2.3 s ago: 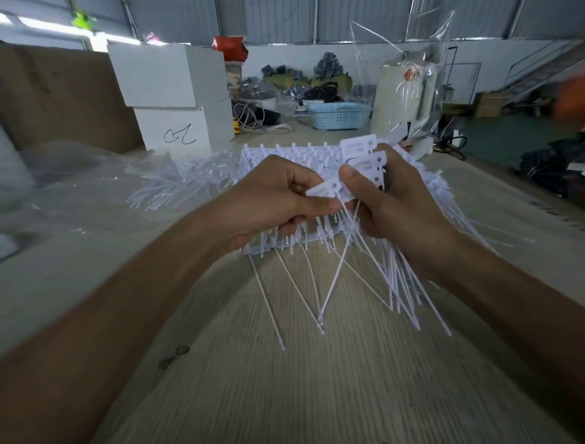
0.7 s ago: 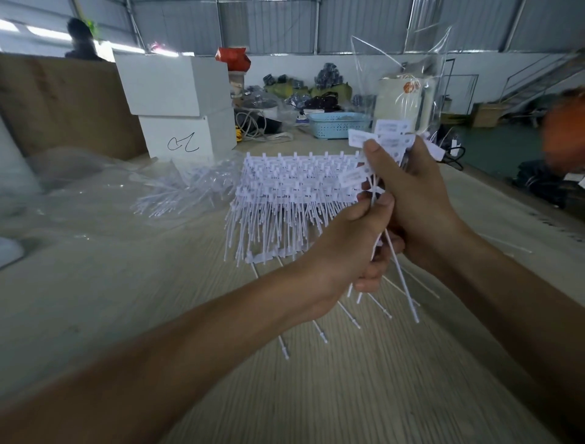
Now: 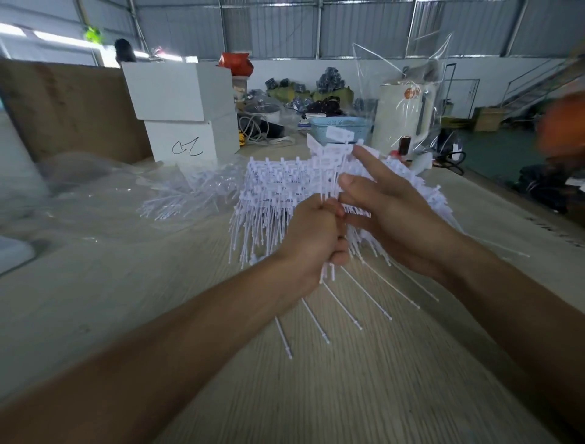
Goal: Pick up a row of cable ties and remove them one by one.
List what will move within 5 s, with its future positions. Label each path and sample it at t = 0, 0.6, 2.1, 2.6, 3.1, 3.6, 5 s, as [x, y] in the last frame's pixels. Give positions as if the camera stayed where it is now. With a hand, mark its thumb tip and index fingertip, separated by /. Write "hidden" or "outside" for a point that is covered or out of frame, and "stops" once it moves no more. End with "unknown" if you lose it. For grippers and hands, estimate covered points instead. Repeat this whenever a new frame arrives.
bunch of white cable ties: [331, 174] [126, 136] [152, 174] [190, 165] [208, 173] hidden hidden
clear plastic bag of cable ties: [163, 194] [163, 194] [141, 179] [122, 166] [129, 177] [144, 179] [159, 187]
left hand: [331, 208]/[342, 214] [127, 174]/[142, 179] [145, 189]/[155, 196] [189, 177]/[194, 184] [210, 171]/[209, 174] [193, 197]/[193, 207] [261, 198]/[244, 203]
right hand: [340, 178]/[346, 149] [212, 193]/[204, 176] [248, 181]/[207, 153] [227, 159]/[204, 152] [236, 161]/[208, 150] [230, 140]/[222, 140] [422, 194]/[417, 193]

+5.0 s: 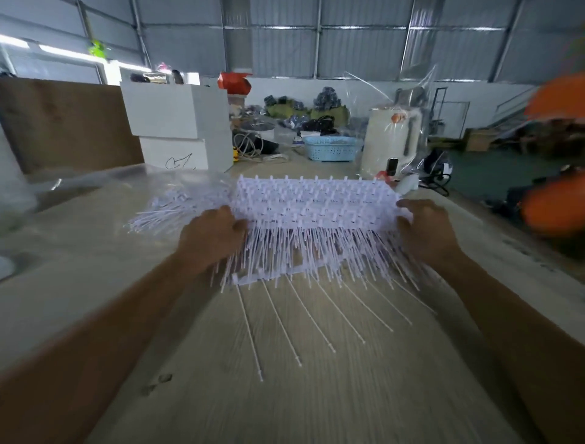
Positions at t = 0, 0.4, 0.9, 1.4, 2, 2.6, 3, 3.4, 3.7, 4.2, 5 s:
row of white cable ties: [320, 222] [323, 224] [324, 192] [341, 134] [302, 47] [290, 111] [306, 155] [302, 220] [320, 189] [287, 189] [285, 224]
left hand: [245, 217]/[229, 222] [235, 222]/[227, 243] [238, 223]/[231, 230] [281, 197]/[264, 163] [294, 90]/[310, 101] [305, 117]/[348, 118] [318, 175]/[330, 209] [357, 249]/[345, 304] [344, 171]/[336, 162] [309, 151]/[296, 172] [342, 180]/[328, 211]
right hand: [402, 217]/[397, 216] [417, 234]/[414, 228] [417, 202]/[407, 191] [400, 168]/[394, 151] [351, 197]/[331, 169] [381, 155]/[353, 172] [403, 159]/[385, 156] [403, 198]/[393, 204] [413, 165]/[397, 161] [385, 197]/[378, 207] [354, 195]/[352, 205]

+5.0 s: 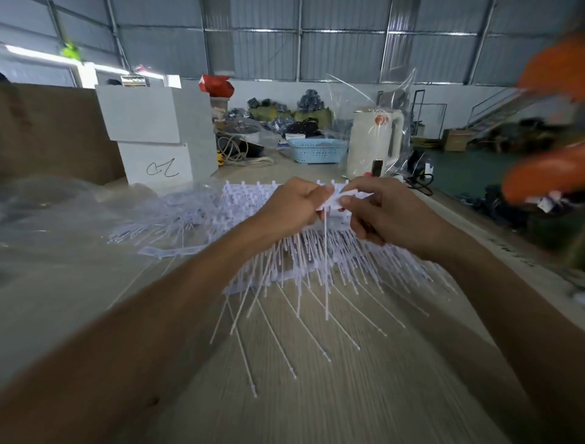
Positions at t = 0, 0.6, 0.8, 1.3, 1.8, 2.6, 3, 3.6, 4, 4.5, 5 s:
row of white cable ties: [274, 229] [265, 232] [256, 236] [242, 251] [244, 236] [237, 250] [231, 247] [233, 242] [231, 243] [231, 248] [255, 256]
left hand: [331, 183]/[317, 215] [326, 209]/[334, 207] [317, 202]/[310, 222] [296, 211]/[299, 230] [297, 202]/[301, 222] [301, 215]/[298, 236] [295, 208]/[291, 230] [303, 208]/[303, 225] [301, 215]/[302, 229] [304, 212]/[300, 228] [309, 231]/[305, 247]
right hand: [343, 198]/[342, 208] [348, 192]/[345, 186] [344, 192]/[339, 195] [320, 211]/[318, 212] [378, 180]/[367, 173] [317, 212]/[316, 222] [317, 210]/[314, 239] [326, 213]/[323, 234] [322, 217]/[324, 240] [320, 207]/[326, 229] [333, 234]/[349, 251]

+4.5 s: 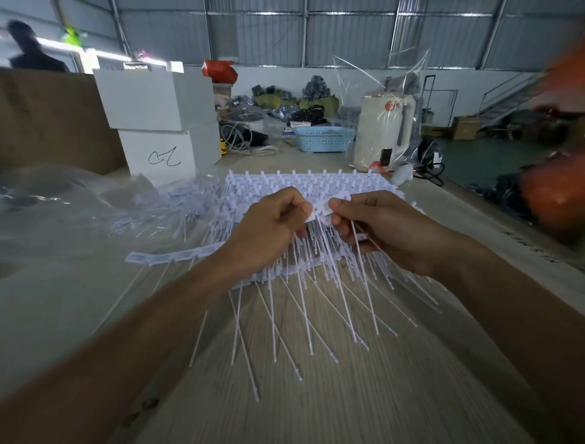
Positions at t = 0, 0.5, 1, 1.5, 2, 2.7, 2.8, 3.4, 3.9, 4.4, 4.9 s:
row of white cable ties: [233, 243] [258, 251] [256, 250] [255, 252] [255, 250] [264, 252] [263, 253] [273, 255] [276, 247] [267, 251] [274, 260]
bunch of white cable ties: hidden hidden [383, 200] [386, 258] [385, 258] [364, 197] [421, 155] [344, 217] [353, 197] [412, 169] [346, 222]
left hand: [310, 203]/[306, 221] [316, 225]/[312, 242] [322, 222]/[326, 235] [329, 223]/[319, 211] [323, 213]/[312, 237] [326, 237]/[299, 253] [321, 227]/[299, 250] [325, 235]/[321, 219] [322, 206]/[300, 242] [320, 219]/[319, 250] [330, 242]/[320, 228]
right hand: [327, 199]/[334, 223] [342, 228]/[359, 247] [381, 189]/[384, 219] [338, 222]/[356, 250] [344, 216]/[337, 241] [366, 194]/[367, 210] [411, 154]/[399, 167] [329, 218]/[338, 244] [339, 217]/[340, 220] [391, 177]/[388, 197] [324, 226]/[321, 235]

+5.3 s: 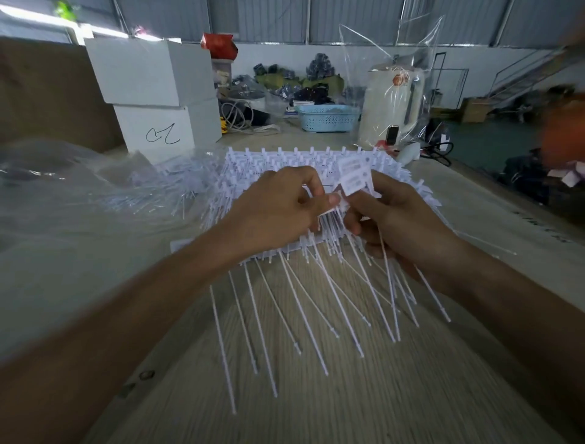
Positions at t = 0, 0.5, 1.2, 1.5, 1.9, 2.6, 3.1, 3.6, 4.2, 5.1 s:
row of white cable ties: [274, 233] [281, 227] [292, 235] [292, 229] [294, 227] [288, 212] [295, 227] [296, 226] [297, 212] [316, 217]
bunch of white cable ties: [357, 179] [355, 180] [362, 174] [357, 185] [378, 168] [377, 173] [376, 178] [367, 181] [365, 179] [364, 173]
left hand: [337, 196]/[322, 209] [329, 203]/[317, 224] [326, 217]/[334, 205] [335, 211]/[320, 194] [328, 194]/[322, 214] [327, 201]/[310, 217] [320, 204]/[335, 199] [342, 198]/[327, 191] [323, 196]/[323, 212] [337, 196]/[323, 196]
right hand: [343, 183]/[334, 190] [347, 189]/[340, 200] [347, 171]/[344, 201] [329, 186]/[336, 213] [341, 190]/[358, 205] [357, 175]/[360, 177] [354, 175]/[347, 187] [334, 188]/[339, 203] [347, 191]/[349, 184] [336, 185]/[335, 192]

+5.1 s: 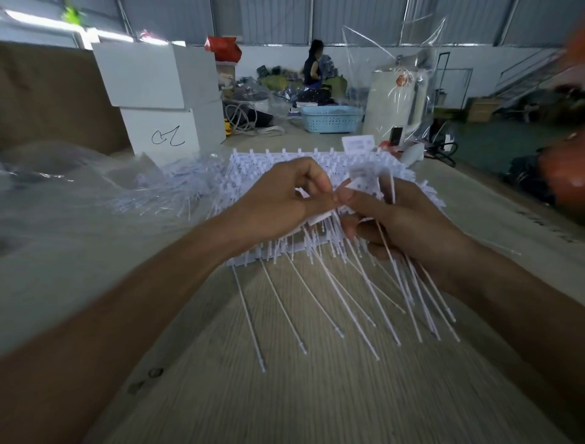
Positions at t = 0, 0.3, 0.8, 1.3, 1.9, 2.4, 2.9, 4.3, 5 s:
row of white cable ties: [320, 218] [323, 202] [312, 202] [333, 220] [327, 206] [320, 218] [326, 196] hidden hidden
bunch of white cable ties: [367, 174] [379, 165] [377, 176] [374, 182] [377, 173] [353, 204] [399, 164] [408, 163] [383, 163]
left hand: [341, 197]/[327, 196] [334, 187]/[330, 213] [334, 205]/[315, 217] [334, 227]/[339, 213] [325, 197]/[320, 217] [323, 212]/[319, 230] [329, 182]/[330, 202] [406, 230]/[391, 249] [365, 229]/[385, 234]
right hand: [340, 186]/[339, 193] [351, 184]/[354, 197] [358, 188]/[357, 196] [351, 181]/[344, 204] [338, 209]/[339, 205] [344, 228]/[341, 203] [364, 179]/[368, 179] [389, 149]/[390, 140] [368, 149]/[359, 165]

